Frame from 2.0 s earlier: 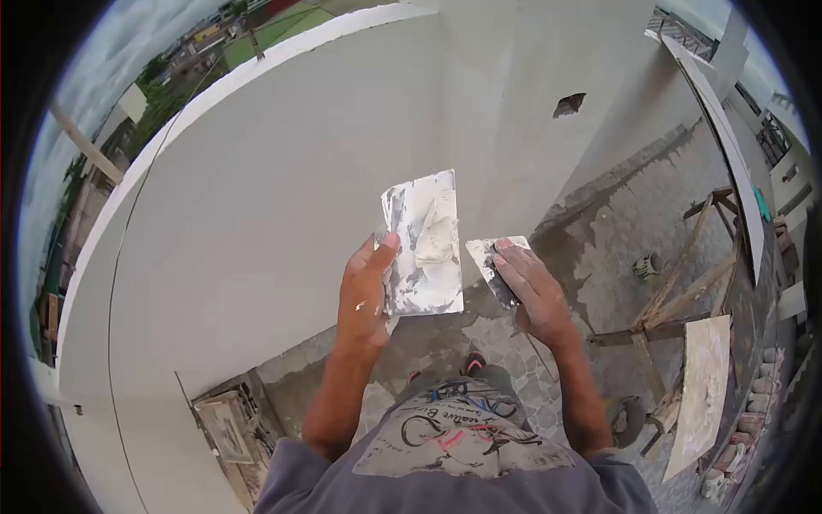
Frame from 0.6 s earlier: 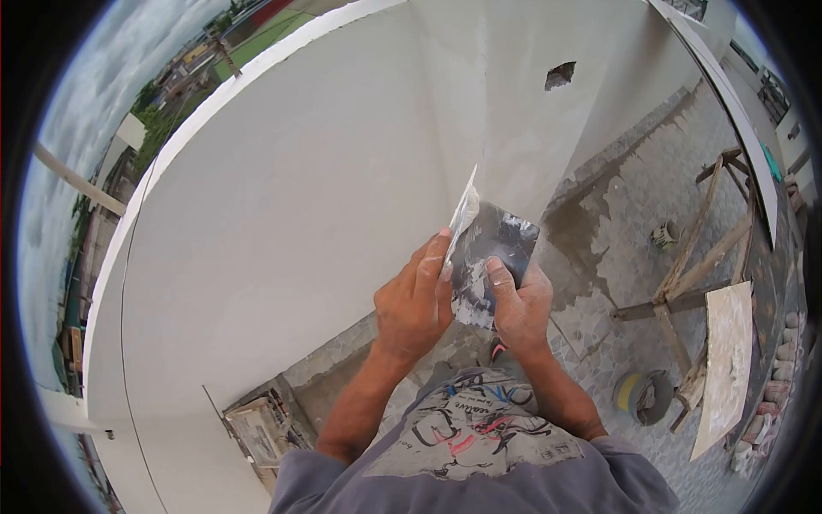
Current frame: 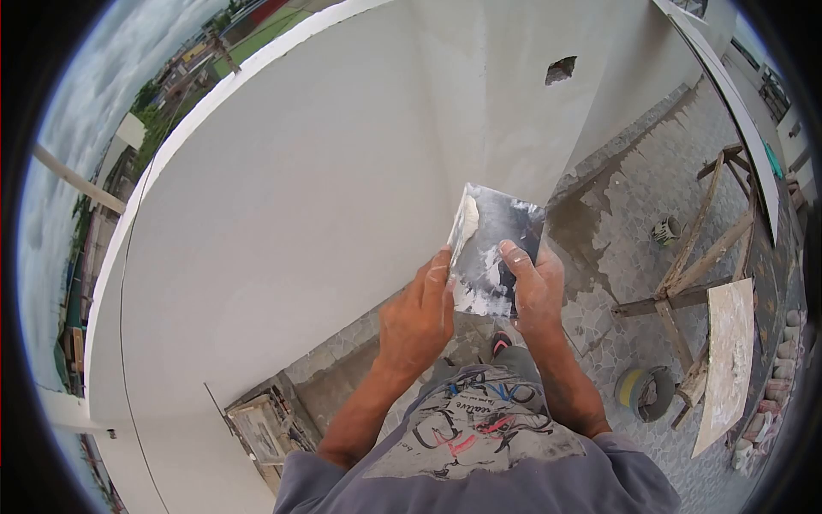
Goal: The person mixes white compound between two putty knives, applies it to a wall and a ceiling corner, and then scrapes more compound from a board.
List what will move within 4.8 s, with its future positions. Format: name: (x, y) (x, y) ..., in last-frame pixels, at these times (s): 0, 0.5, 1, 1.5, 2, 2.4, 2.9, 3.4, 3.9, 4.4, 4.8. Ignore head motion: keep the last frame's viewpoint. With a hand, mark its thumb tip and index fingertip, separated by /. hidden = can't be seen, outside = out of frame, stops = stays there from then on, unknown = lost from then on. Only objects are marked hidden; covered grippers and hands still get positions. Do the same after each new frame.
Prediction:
wide steel putty blade coated in white compound: (457, 231) (458, 246) (450, 268) (427, 262) (410, 252) (403, 241) (429, 244) (398, 247) (398, 249) stops
dark steel putty blade: (497, 251) (500, 245) (495, 244) (521, 209) (444, 253) (515, 221) (456, 280) (491, 242) (515, 230) (514, 250) (527, 225)
left hand: (444, 286)/(442, 253) (460, 301)/(445, 266) (468, 316)/(439, 266) (418, 290)/(409, 271) (394, 246)/(415, 245) (376, 230)/(399, 229) (405, 240)/(427, 246) (369, 241)/(392, 233) (375, 245)/(393, 236) stops
right hand: (509, 242)/(498, 238) (514, 238)/(503, 230) (516, 235)/(504, 227) (540, 216)/(531, 200) (462, 283)/(437, 255) (513, 250)/(511, 225) (459, 295)/(448, 272) (501, 268)/(488, 237) (522, 246)/(519, 231) (522, 255)/(517, 250) (536, 234)/(538, 219)

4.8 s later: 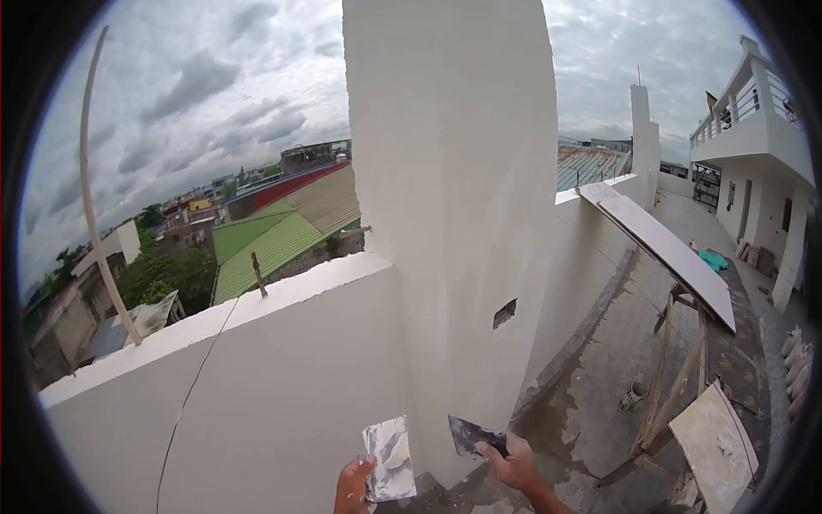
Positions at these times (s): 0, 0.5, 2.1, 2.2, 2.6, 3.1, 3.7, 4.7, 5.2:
wide steel putty blade coated in white compound: (389, 460) (372, 465) (336, 465) (338, 467) (341, 466) (342, 476) (344, 489) (349, 491) (366, 470)
dark steel putty blade: (477, 438) (476, 346) hidden hidden hidden (446, 12) (449, 74) (448, 213) (470, 340)
left hand: (367, 458)/(378, 454) (354, 481)/(362, 471) (335, 498)/(334, 485) (335, 498)/(335, 486) (337, 498)/(336, 485) (337, 505)/(338, 494) (325, 508)/(333, 500) (329, 491)/(338, 484) (349, 470)/(360, 464)
right hand: (483, 443)/(485, 433) (487, 359)/(484, 342) unknown

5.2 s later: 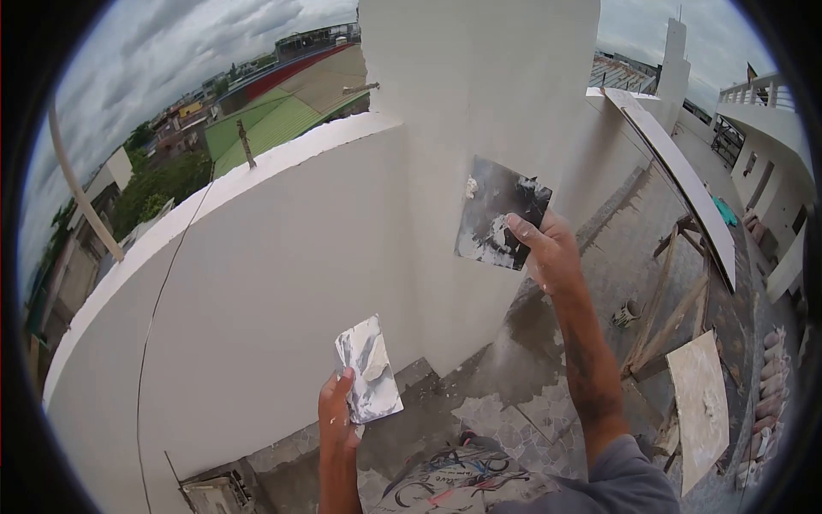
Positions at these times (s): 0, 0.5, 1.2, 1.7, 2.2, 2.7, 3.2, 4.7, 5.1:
wide steel putty blade coated in white compound: (369, 370) (369, 362) (365, 359) (358, 361) (359, 360) (361, 365) (368, 372) (440, 422) (445, 435)
dark steel putty blade: (502, 213) (443, 319) (450, 347) (430, 347) (406, 355) (413, 363) (405, 362) (404, 168) (406, 165)
left hand: (350, 371)/(362, 363) (348, 368)/(361, 362) (347, 358)/(352, 343) (340, 359)/(345, 345) (343, 360)/(350, 346) (338, 356)/(355, 349) (352, 358)/(367, 353) (423, 421)/(433, 415) (429, 434)/(436, 427)
right hand: (513, 216)/(502, 206) (456, 335)/(441, 315) (474, 362)/(438, 349) (450, 363)/(419, 346) (447, 372)/(399, 357) (453, 374)/(403, 369) (433, 375)/(395, 377) (412, 156)/(403, 167) (417, 155)/(414, 160)

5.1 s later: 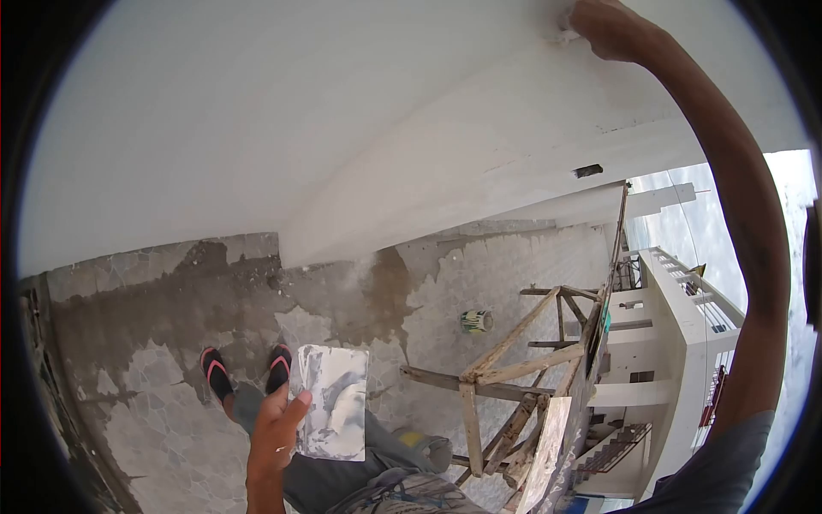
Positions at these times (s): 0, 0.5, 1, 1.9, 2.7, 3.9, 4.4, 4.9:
dark steel putty blade: (570, 26) (572, 37) (586, 52) (631, 59) (658, 142) (592, 121) (595, 46) (646, 135)
left hand: (306, 394)/(313, 378) (300, 397)/(312, 382) (306, 388)/(319, 375) (300, 391)/(316, 378) (316, 388)/(333, 378) (300, 392)/(318, 378) (292, 393)/(308, 379) (310, 387)/(328, 375)
right hand: (603, 37)/(581, 33) (603, 45)/(575, 40) (602, 59)/(569, 48) (626, 70)/(604, 51) (650, 150)/(628, 130) (587, 132)/(579, 125) (615, 56)/(580, 45) (642, 146)/(619, 124)

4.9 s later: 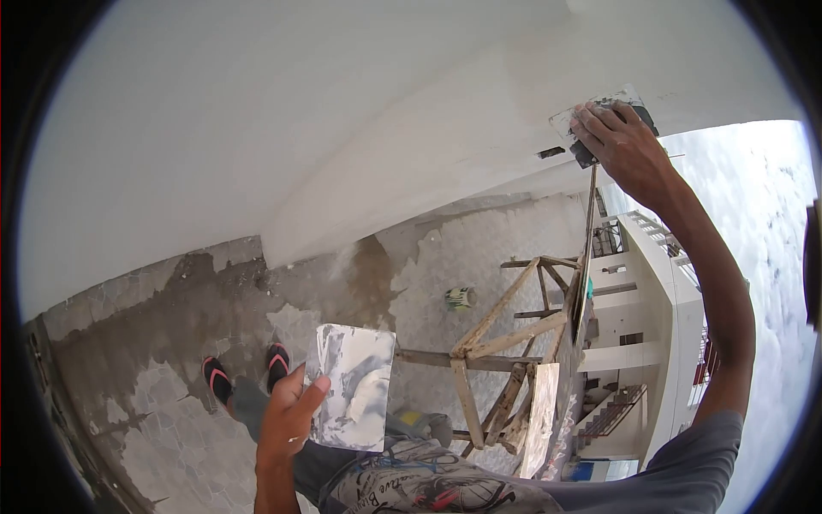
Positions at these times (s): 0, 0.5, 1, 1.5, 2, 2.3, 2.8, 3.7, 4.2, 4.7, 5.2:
dark steel putty blade: (604, 127) (618, 123) (621, 80) (543, 160) (570, 47) (599, 117) (535, 44) (626, 117) (571, 34) (602, 83) (555, 44)
right hand: (600, 137)/(577, 118) (616, 141)/(594, 110) (633, 104)/(633, 85) (565, 168)/(556, 144) (602, 53)/(571, 39) (612, 127)/(590, 106) (570, 41)/(535, 33) (643, 115)/(617, 97) (605, 40)/(567, 27) (631, 83)/(597, 69) (585, 45)/(556, 38)

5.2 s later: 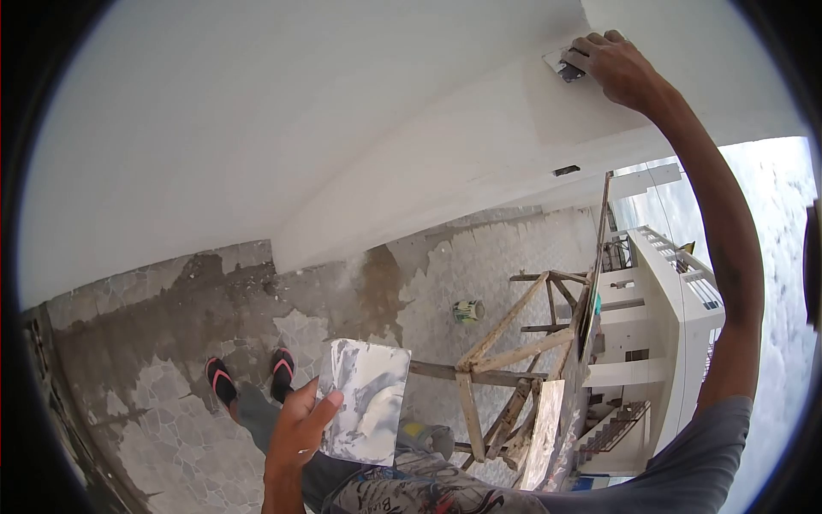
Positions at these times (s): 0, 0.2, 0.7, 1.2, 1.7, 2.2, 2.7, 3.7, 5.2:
wide steel putty blade coated in white compound: (363, 401) (368, 401) (356, 404) (358, 403) (364, 405) (362, 406) (360, 410) (370, 385) (495, 267)
dark steel putty blade: (573, 60) (607, 113) (532, 69) (522, 78) (567, 174) (562, 110) (501, 88) (550, 221) (481, 358)
left hand: (337, 393)/(347, 380) (339, 392)/(351, 378) (327, 394)/(339, 385) (327, 396)/(339, 387) (333, 398)/(345, 381) (331, 398)/(343, 381) (329, 402)/(340, 388) (339, 377)/(350, 357) (483, 344)/(455, 313)
right hand: (603, 63)/(574, 55) (623, 116)/(598, 109) (554, 69)/(536, 65) (532, 83)/(519, 75) (568, 183)/(551, 156) (564, 120)/(554, 104) (518, 86)/(507, 80) (567, 230)/(546, 205) (491, 376)/(473, 370)

